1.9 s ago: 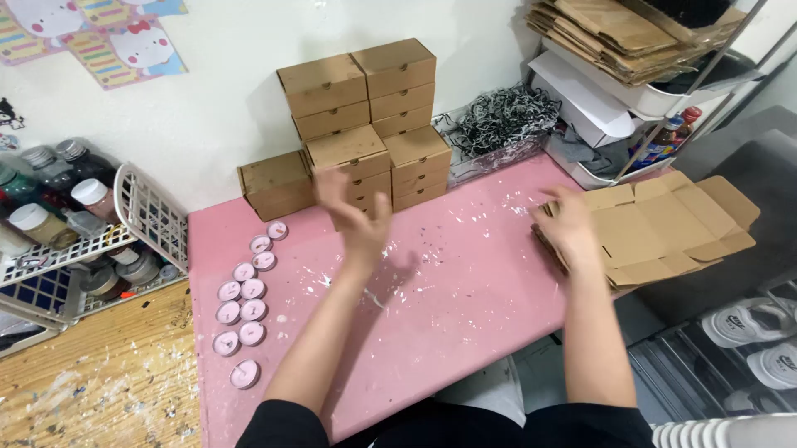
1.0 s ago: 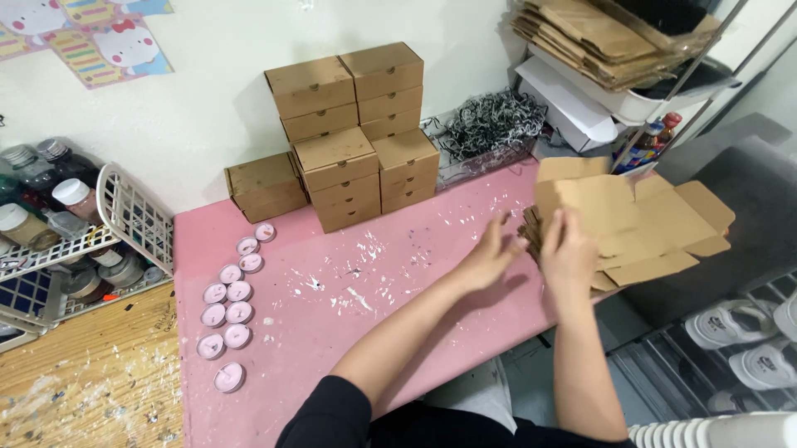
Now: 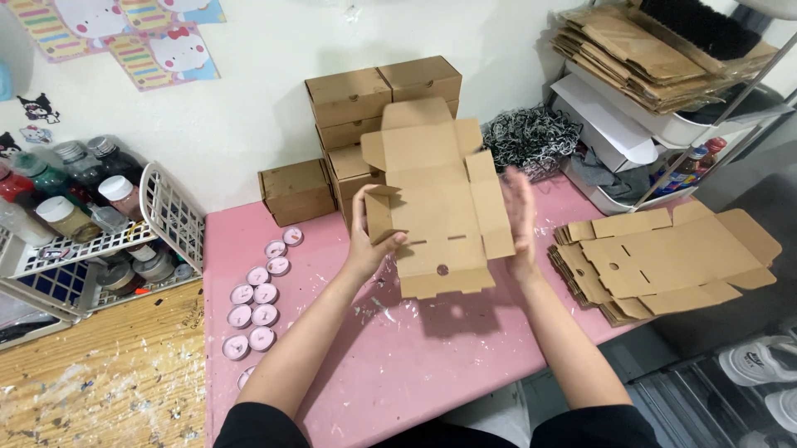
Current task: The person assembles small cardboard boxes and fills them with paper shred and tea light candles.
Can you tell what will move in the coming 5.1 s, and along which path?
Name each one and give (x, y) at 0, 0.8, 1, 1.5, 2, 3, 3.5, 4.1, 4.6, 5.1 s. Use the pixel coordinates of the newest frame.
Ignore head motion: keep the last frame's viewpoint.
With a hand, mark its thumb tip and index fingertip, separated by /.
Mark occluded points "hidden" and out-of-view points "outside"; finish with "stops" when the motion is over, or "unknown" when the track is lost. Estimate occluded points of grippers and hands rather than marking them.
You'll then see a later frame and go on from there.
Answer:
brown cardboard mailer box: (436, 209) (453, 225) (444, 222) (441, 227) (442, 247) (448, 269) (450, 270) (451, 287) stops
bunch of black and white paper shred: hidden hidden hidden hidden hidden hidden hidden (497, 138) (508, 147) (497, 164)
left hand: (408, 236)/(376, 187) (445, 293)/(420, 216) (427, 249)/(405, 218) (423, 251)/(411, 222) (414, 269)/(412, 240) (463, 310)/(435, 244) (436, 310)/(441, 254) (490, 198)/(493, 151) (499, 138)/(507, 136) (493, 159)/(511, 138)
right hand: (523, 238)/(526, 173) (503, 258)/(491, 198) (488, 245)/(485, 201) (461, 250)/(479, 201) (461, 240)/(469, 227) (456, 243)/(461, 222) (508, 167)/(516, 129) (511, 144)/(511, 139) (519, 153)/(530, 129) (492, 186)/(495, 178)

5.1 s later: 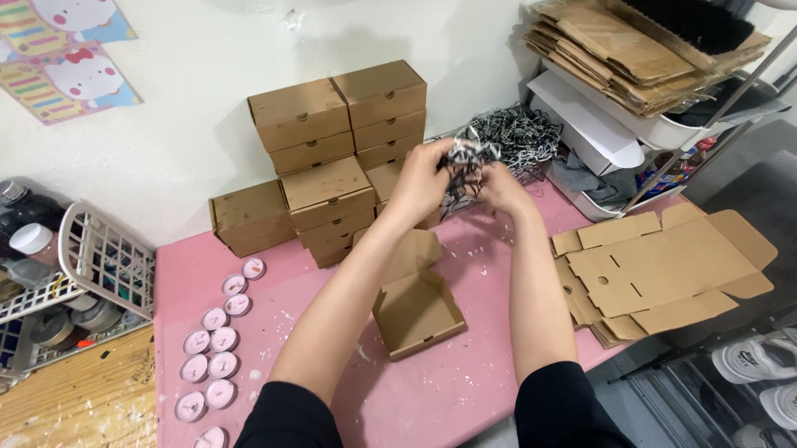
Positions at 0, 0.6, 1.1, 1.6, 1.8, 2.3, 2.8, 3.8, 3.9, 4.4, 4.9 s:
bunch of black and white paper shred: (463, 168) (411, 312) (421, 309) (412, 315) (416, 312) (413, 310) (404, 309) (397, 310) (397, 310) (397, 310) (405, 313)
small tuft of black and white paper shred: hidden hidden hidden hidden hidden hidden (450, 122) (435, 151) (429, 148) (385, 214) (408, 303)
left hand: (453, 168)/(470, 145) (393, 317)/(416, 290) (418, 337)/(417, 305) (402, 305)/(403, 297) (410, 296)/(409, 279) (398, 337)/(400, 329) (408, 320)/(408, 304) (422, 150)/(437, 129) (427, 146)/(440, 127) (399, 203)/(412, 193) (383, 304)/(416, 288)
right hand: (461, 191)/(463, 181) (438, 299)/(425, 292) (458, 251)/(459, 242) (428, 302)/(425, 290) (446, 220)/(442, 207) (464, 169)/(465, 157) (462, 104)/(458, 97) (446, 177)/(445, 135) (450, 183)/(450, 164) (479, 156)/(483, 121) (400, 209)/(399, 171)

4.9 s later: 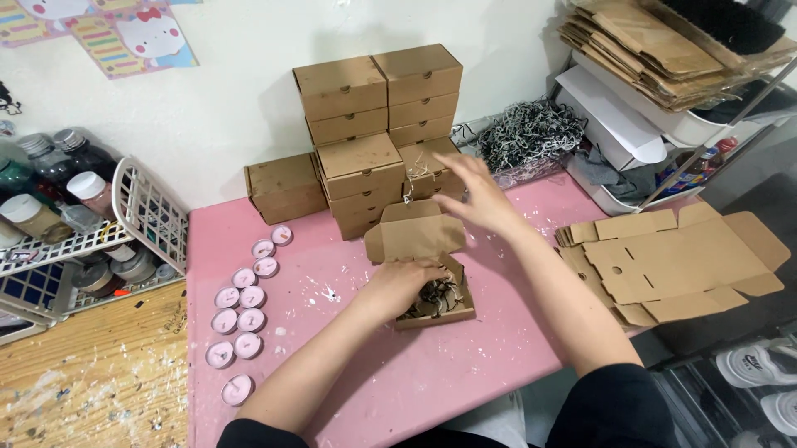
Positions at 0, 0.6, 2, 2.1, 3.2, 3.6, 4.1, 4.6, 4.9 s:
bunch of black and white paper shred: (432, 299) (432, 288) (434, 282) (431, 283) (429, 274) (427, 275) (428, 275) (418, 287) (418, 287)
small clear plastic bag: hidden hidden hidden hidden hidden hidden (523, 93) (392, 210) (394, 247)
left hand: (411, 289)/(445, 275) (427, 332)/(418, 280) (432, 332)/(425, 276) (425, 330)/(425, 286) (446, 317)/(434, 287) (447, 319)/(439, 279) (450, 318)/(444, 281) (378, 216)/(381, 204) (387, 236)/(389, 233)
right hand: (436, 196)/(438, 157) (446, 206)/(441, 201) (449, 261)/(441, 255) (463, 215)/(457, 205) (470, 151)/(474, 145) (475, 138)/(480, 133) (517, 111)/(518, 103) (410, 246)/(412, 221) (408, 251)/(413, 201)

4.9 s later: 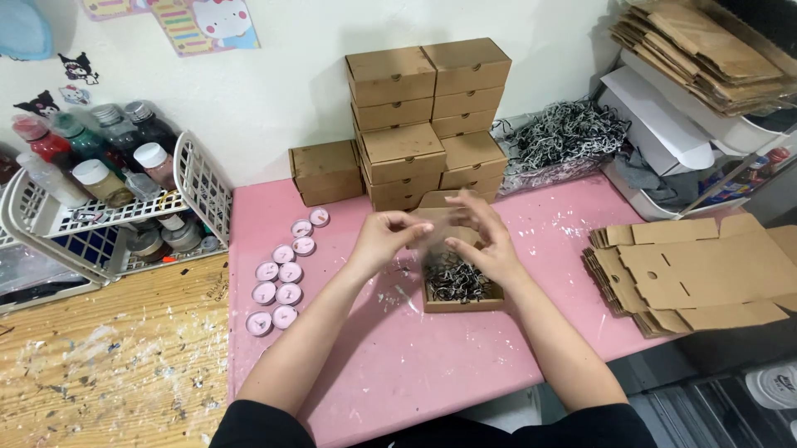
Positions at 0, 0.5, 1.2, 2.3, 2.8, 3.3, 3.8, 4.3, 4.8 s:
small clear plastic bag: (433, 239) (426, 258) (419, 294) (366, 202) (362, 206) (363, 210) (384, 238) (398, 278) (414, 234)
pink tea light candle: (284, 316) (284, 316) (284, 316) hidden (311, 313) (328, 299) (418, 217) (409, 253) (419, 249)
left hand: (426, 228)/(428, 225) (429, 245)/(430, 243) (428, 266)/(428, 257) (356, 213)/(347, 205) (352, 215)/(344, 206) (357, 219)/(349, 207) (380, 256)/(375, 242) (401, 274)/(396, 264) (407, 215)/(400, 214)
right hand: (448, 244)/(458, 194) (448, 250)/(448, 232) (432, 282)/(437, 269) (344, 325)/(343, 305) (299, 330)/(308, 305) (335, 315)/(332, 286) (428, 235)/(417, 203) (429, 255)/(399, 235) (442, 261)/(437, 254)

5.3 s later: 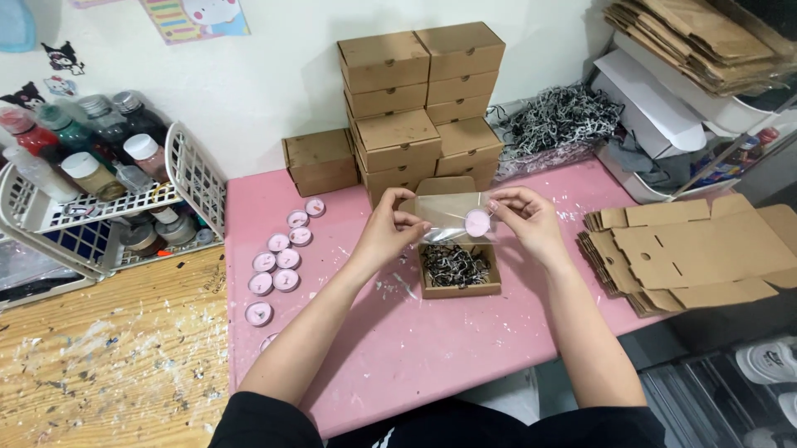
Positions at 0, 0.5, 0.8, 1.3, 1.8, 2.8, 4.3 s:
brown cardboard mailer box: (458, 264) (458, 264) (457, 269) (466, 270) (484, 284) (438, 242) (433, 247)
bunch of black and white paper shred: (455, 266) (455, 266) (455, 266) (459, 262) (477, 272) hidden hidden
small clear plastic bag: (453, 218) (453, 269) (452, 273) (462, 275) (478, 293) (434, 247) hidden
pink tea light candle: (477, 223) (469, 273) (468, 275) (474, 279) (492, 299) (445, 250) hidden
left hand: (426, 226)/(413, 198) (430, 277)/(428, 242) (447, 310)/(427, 238) (447, 309)/(437, 238) (454, 325)/(452, 248) (425, 269)/(394, 221) (425, 272)/(408, 237)
right hand: (494, 207)/(492, 194) (481, 257)/(476, 242) (471, 271)/(484, 236) (507, 258)/(496, 254) (533, 273)/(533, 274) (449, 262)/(471, 214) (451, 277)/(449, 242)

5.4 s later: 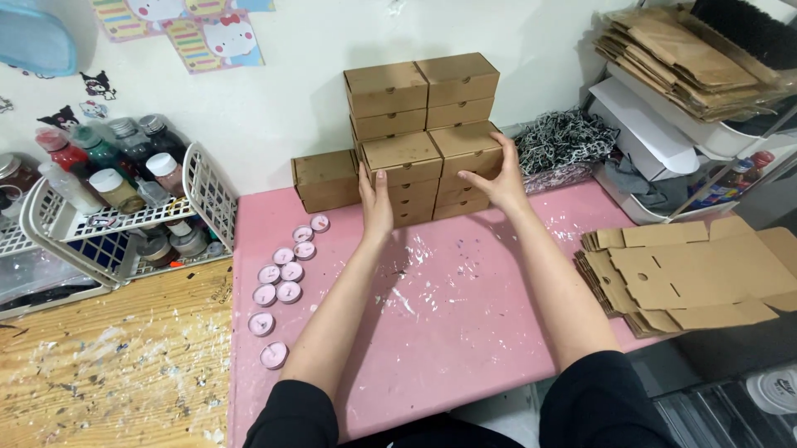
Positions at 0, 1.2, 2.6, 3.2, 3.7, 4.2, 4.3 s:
brown cardboard mailer box: (687, 274) (715, 269) (586, 239) (476, 209) (487, 221) (503, 229) (498, 228)
left hand: (380, 172)/(360, 163) (513, 247)/(520, 232) (524, 228)/(547, 200) (439, 226)/(418, 182) (464, 255)/(424, 174) (467, 303)/(474, 206) (472, 295)/(464, 210)
right hand: (461, 176)/(491, 133) (601, 252)/(626, 236) (557, 276)/(562, 268) (543, 253)/(578, 199) (496, 262)/(523, 194) (523, 256)/(530, 204) (522, 263)/(529, 201)

